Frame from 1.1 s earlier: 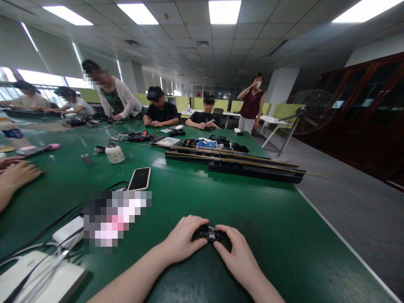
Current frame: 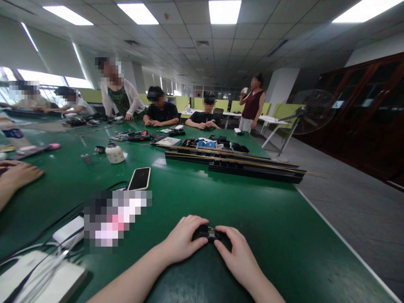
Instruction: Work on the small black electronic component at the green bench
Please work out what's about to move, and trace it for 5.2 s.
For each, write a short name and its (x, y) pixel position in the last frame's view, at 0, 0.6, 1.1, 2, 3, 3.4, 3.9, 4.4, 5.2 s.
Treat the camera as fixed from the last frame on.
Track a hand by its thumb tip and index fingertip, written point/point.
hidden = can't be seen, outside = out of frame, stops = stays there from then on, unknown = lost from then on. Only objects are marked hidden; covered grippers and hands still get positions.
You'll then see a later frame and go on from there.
small gray insert piece: (211, 232) (212, 232) (212, 238) (213, 237) (226, 222) (228, 222) (227, 222) (225, 222) (214, 232)
right hand: (218, 241)/(214, 230) (218, 241)/(214, 231) (214, 247)/(212, 236) (216, 243)/(214, 238) (227, 223)/(227, 219) (228, 223)/(230, 221) (229, 223)/(229, 218) (225, 226)/(226, 220) (217, 237)/(214, 231)

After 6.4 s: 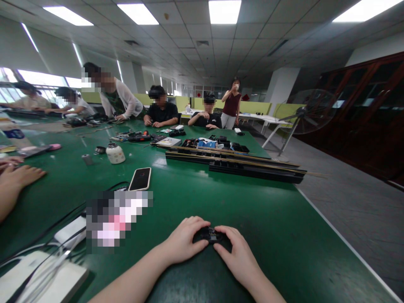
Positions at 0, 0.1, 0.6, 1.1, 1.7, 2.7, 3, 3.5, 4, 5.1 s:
small gray insert piece: (213, 235) (213, 235) (213, 233) (213, 233) (212, 233) (215, 239) (215, 240) (216, 234) (222, 227) (229, 222)
right hand: (218, 244)/(214, 231) (218, 244)/(213, 231) (218, 243)/(214, 231) (218, 242)/(214, 230) (218, 242)/(214, 231) (216, 246)/(212, 238) (216, 246)/(212, 239) (218, 240)/(215, 234) (222, 231)/(222, 226) (229, 223)/(232, 224)

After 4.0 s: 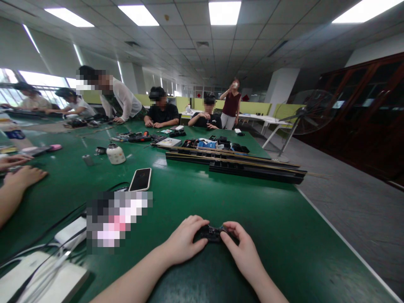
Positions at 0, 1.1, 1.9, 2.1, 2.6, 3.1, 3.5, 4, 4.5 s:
small gray insert piece: (223, 228) (230, 223) (233, 221) (233, 220) (227, 223) (215, 238) (215, 239) (212, 232) (211, 231)
right hand: (222, 232)/(222, 227) (229, 224)/(232, 225) (234, 220)/(233, 222) (234, 220)/(233, 220) (226, 226)/(226, 221) (217, 242)/(214, 236) (218, 248)/(213, 236) (220, 243)/(216, 228) (221, 241)/(216, 229)

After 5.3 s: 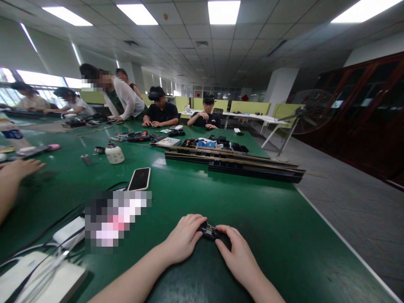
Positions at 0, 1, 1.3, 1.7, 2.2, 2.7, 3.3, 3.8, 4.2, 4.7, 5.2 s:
small gray insert piece: (210, 230) (210, 230) (210, 230) (211, 231) (214, 238) (214, 239) (223, 226) (227, 222) (229, 221) stops
left hand: (198, 232)/(208, 220) (200, 234)/(208, 222) (200, 234)/(208, 221) (201, 236)/(209, 221) (207, 246)/(211, 223) (206, 246)/(211, 229) (204, 242)/(210, 225) stops
right hand: (220, 240)/(215, 229) (222, 240)/(215, 229) (222, 240)/(215, 229) (222, 239)/(215, 228) (216, 244)/(212, 236) (216, 244)/(213, 238) (221, 230)/(222, 226) (226, 224)/(229, 220) (231, 220)/(230, 217) (234, 218)/(232, 215) (235, 218)/(232, 216)

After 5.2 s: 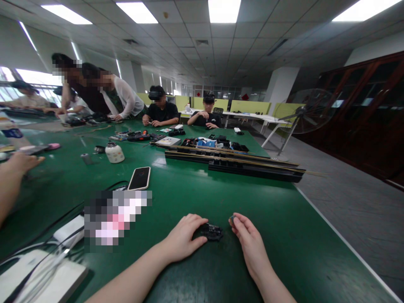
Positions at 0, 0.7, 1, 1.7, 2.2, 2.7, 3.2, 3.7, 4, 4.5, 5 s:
small gray insert piece: (232, 219) (227, 220) (219, 226) (213, 232) (211, 229) (211, 229) (211, 230) (211, 231) (211, 231) (212, 239) (215, 233)
right hand: (235, 217)/(233, 214) (228, 221)/(228, 217) (220, 231)/(220, 223) (218, 243)/(214, 226) (220, 239)/(217, 224) (220, 239)/(217, 226) (220, 239)/(216, 227) (222, 239)/(216, 227) (221, 240)/(215, 227) (215, 246)/(212, 238) (217, 240)/(215, 234)

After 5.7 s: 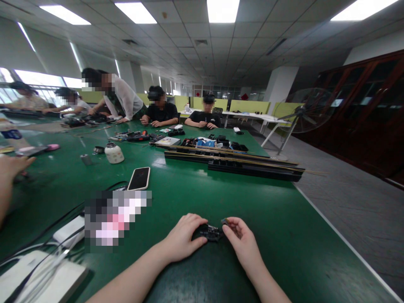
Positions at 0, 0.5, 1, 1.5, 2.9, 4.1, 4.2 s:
small gray insert piece: (224, 221) (227, 220) (229, 219) (233, 216) (234, 215) (212, 235) (212, 234)
right hand: (223, 225)/(225, 222) (227, 221)/(228, 217) (230, 219)/(229, 215) (235, 217)/(232, 213) (236, 216)/(233, 213) (215, 240)/(210, 232) (215, 243)/(211, 231)

